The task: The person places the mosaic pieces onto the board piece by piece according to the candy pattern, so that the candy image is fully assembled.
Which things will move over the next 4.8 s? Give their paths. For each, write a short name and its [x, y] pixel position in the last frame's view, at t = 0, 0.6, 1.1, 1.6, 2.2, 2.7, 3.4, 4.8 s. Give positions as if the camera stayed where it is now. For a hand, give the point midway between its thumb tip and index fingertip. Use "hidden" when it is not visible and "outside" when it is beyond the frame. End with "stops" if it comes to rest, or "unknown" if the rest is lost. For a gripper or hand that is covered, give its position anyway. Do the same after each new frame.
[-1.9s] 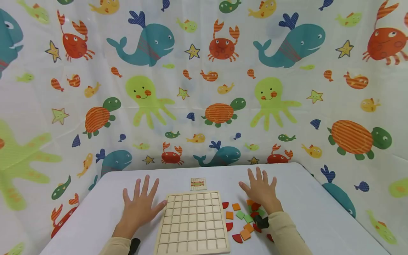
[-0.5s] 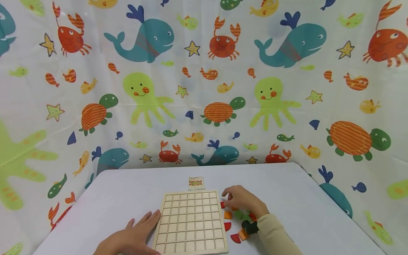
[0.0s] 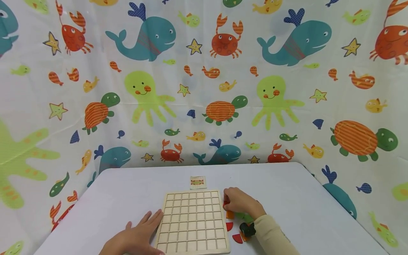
red quarter-circle mosaic piece: [226, 203] [223, 200] [216, 190] [214, 189] [192, 192] [173, 201] [169, 209] [168, 211]
right hand: [221, 207] [218, 201] [212, 187] [210, 187] [187, 189] [167, 200] [164, 209] [171, 208]

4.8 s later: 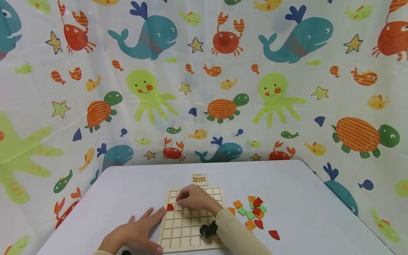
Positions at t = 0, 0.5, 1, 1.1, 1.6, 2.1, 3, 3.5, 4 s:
orange square mosaic piece: [238, 204] [238, 204] [238, 204] [238, 204] [238, 204] [238, 204] [237, 203] [234, 197] [221, 192]
right hand: [173, 205] [201, 192] [229, 183] [231, 184] [235, 201] [236, 206] [234, 205] [229, 197] [216, 191]

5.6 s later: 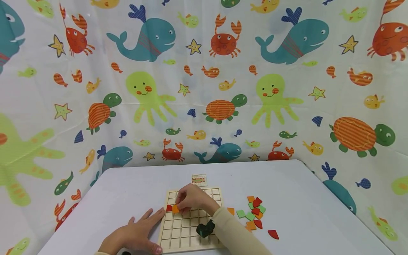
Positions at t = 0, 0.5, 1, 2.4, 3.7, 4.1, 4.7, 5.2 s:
orange square mosaic piece: [175, 209] [169, 214] stops
red quarter-circle mosaic piece: [256, 204] [256, 204] [256, 204] [256, 204] [256, 204] [255, 203] [254, 201] [246, 191]
right hand: [172, 208] [168, 212] [167, 214] [210, 194] [253, 204] [254, 205] [251, 203] [242, 190]

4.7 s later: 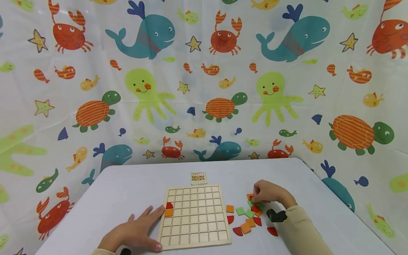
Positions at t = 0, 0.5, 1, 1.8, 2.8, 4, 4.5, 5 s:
red quarter-circle mosaic piece: [253, 199] [245, 189] [233, 187] [192, 196] [168, 217] stops
right hand: [250, 201] [242, 189] [228, 185] [187, 196] [165, 216] [166, 220] [176, 209] [198, 194]

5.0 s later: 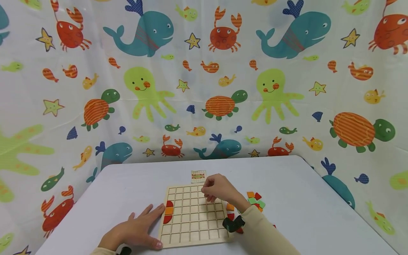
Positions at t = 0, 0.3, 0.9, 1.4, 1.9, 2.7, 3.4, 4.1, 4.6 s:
red quarter-circle mosaic piece: [258, 196] [258, 196] [258, 196] [258, 196] [258, 196] [258, 196] [257, 195] [258, 194] [258, 183]
right hand: [198, 193] [212, 184] [232, 180] [245, 185] [252, 190] [254, 197] [256, 197] [256, 196] [255, 184]

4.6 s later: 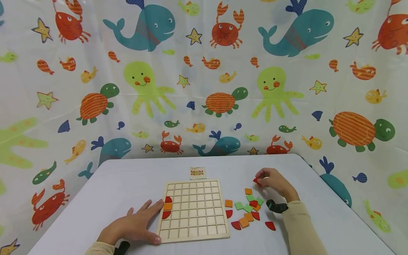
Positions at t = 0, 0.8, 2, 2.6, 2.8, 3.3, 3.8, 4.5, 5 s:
red quarter-circle mosaic piece: [257, 181] [249, 165] [210, 162] [190, 176] [185, 180] [178, 193] [176, 199] stops
right hand: [254, 181] [246, 162] [207, 161] [186, 175] [181, 179] [173, 192] [172, 197] stops

